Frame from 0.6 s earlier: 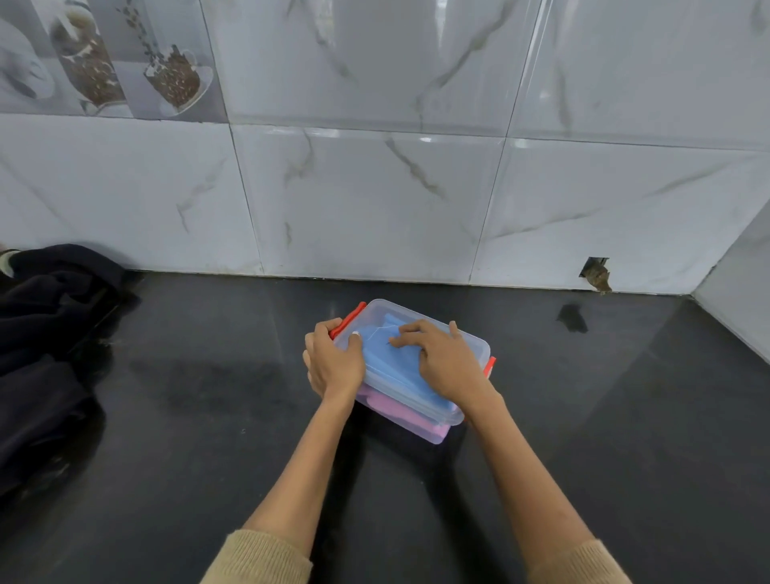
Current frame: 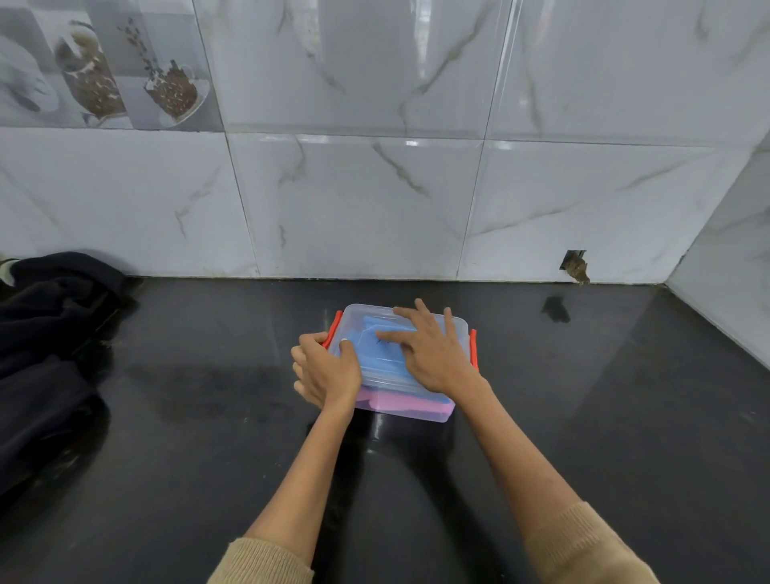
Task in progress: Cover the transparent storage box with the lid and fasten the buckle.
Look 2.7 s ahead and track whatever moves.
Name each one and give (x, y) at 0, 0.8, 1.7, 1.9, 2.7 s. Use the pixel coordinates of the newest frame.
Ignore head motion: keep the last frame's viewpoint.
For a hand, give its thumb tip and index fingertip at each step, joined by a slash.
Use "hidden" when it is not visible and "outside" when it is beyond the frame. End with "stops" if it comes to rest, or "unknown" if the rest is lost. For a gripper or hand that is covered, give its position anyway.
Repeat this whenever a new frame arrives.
transparent lidded storage box with red buckles: (398, 361) (397, 369) (433, 372) (493, 379) (581, 399)
left hand: (339, 342)/(323, 338) (340, 351)/(323, 348) (381, 357)/(378, 343) (440, 354)/(439, 344) (547, 369)/(528, 354)
right hand: (406, 340)/(376, 334) (456, 339)/(438, 336) (495, 359)/(505, 343) (563, 379)/(582, 362) (628, 421)/(673, 444)

